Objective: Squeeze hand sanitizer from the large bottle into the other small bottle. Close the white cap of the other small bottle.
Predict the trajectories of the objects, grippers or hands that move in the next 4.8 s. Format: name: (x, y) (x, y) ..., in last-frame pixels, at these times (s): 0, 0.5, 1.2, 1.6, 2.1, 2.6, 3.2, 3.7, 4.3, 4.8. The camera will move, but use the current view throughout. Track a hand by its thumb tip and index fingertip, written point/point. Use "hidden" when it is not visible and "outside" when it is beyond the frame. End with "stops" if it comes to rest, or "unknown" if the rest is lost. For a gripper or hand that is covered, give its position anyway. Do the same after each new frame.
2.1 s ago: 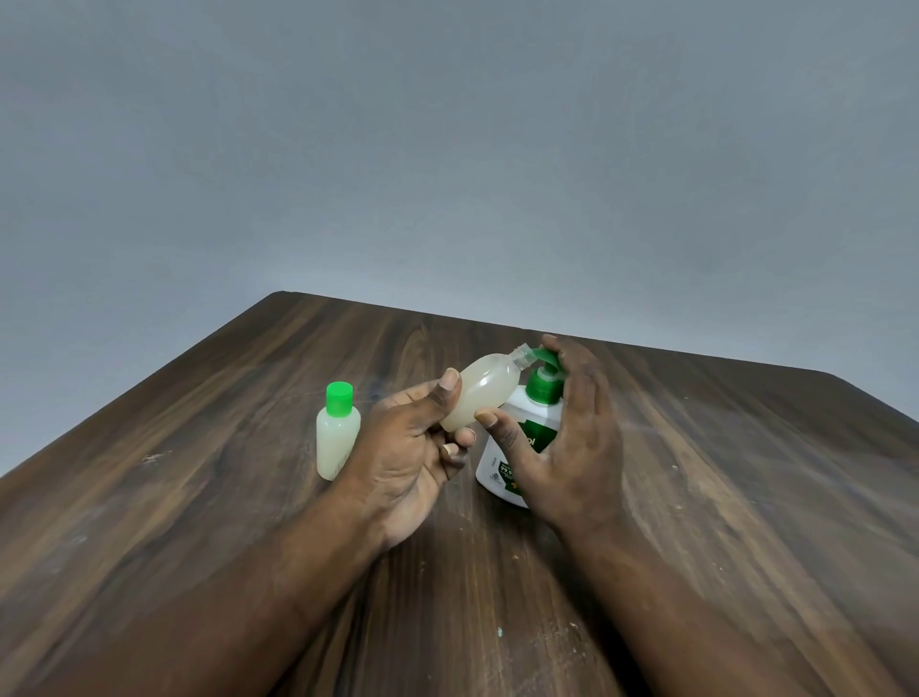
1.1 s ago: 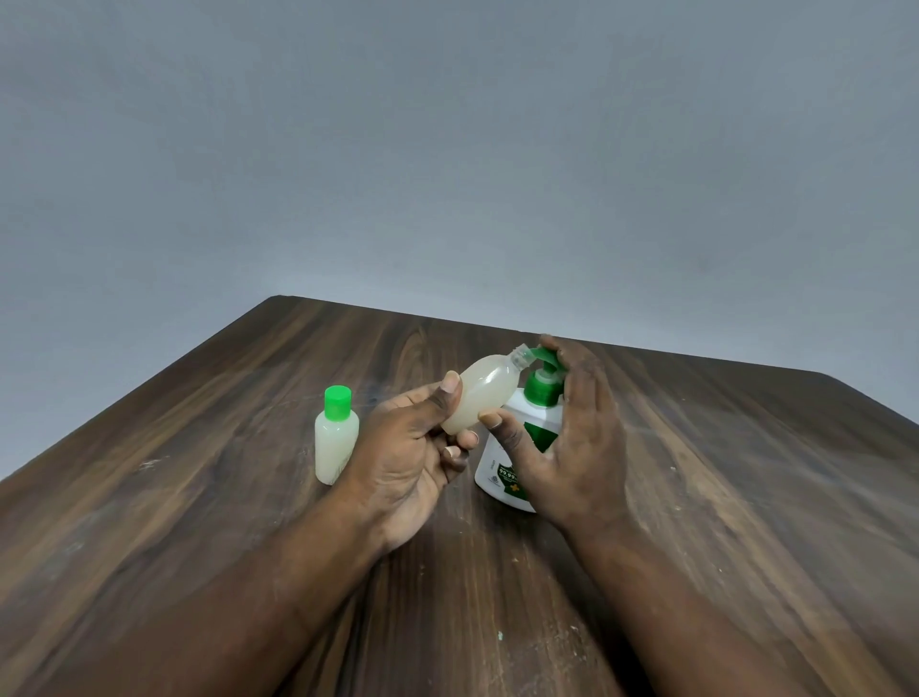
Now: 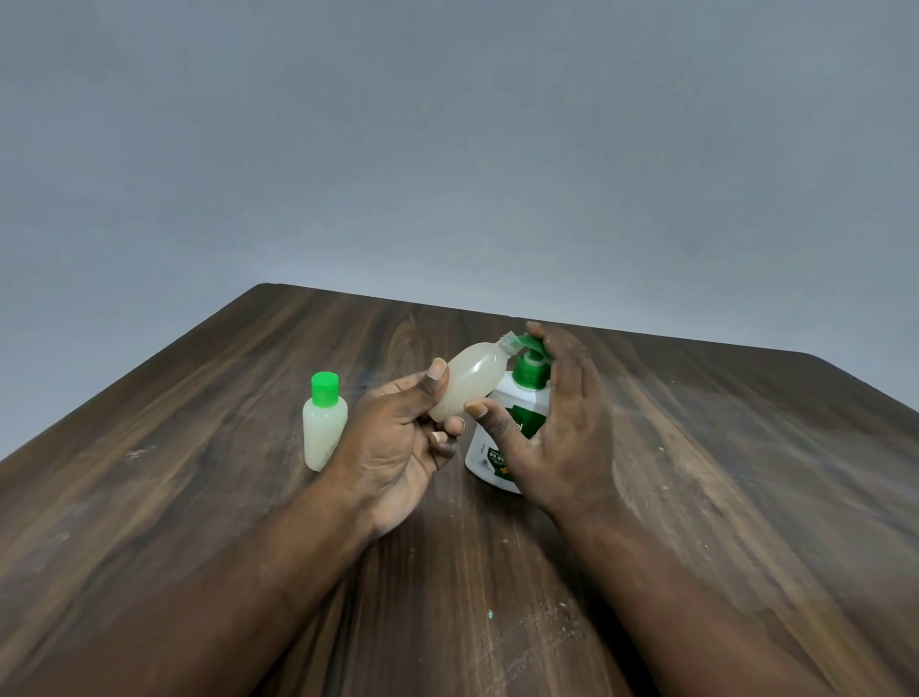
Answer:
small clear oval bottle: (470, 378) (474, 378) (473, 378) (474, 378) (471, 381) (473, 380) (489, 396) (446, 407) (342, 454) (345, 464)
left hand: (447, 365)/(468, 380) (451, 365)/(472, 380) (451, 366)/(471, 379) (453, 364)/(475, 378) (451, 365)/(473, 380) (454, 366)/(472, 382) (492, 397)/(496, 389) (454, 415)/(444, 376) (357, 464)/(336, 427) (355, 477)/(337, 439)
right hand: (478, 391)/(537, 330) (481, 384)/(537, 328) (481, 384)/(535, 328) (481, 386)/(535, 325) (476, 393)/(533, 329) (476, 390)/(533, 329) (488, 388)/(534, 322) (503, 375)/(541, 315) (414, 420)/(423, 393) (397, 465)/(368, 449)

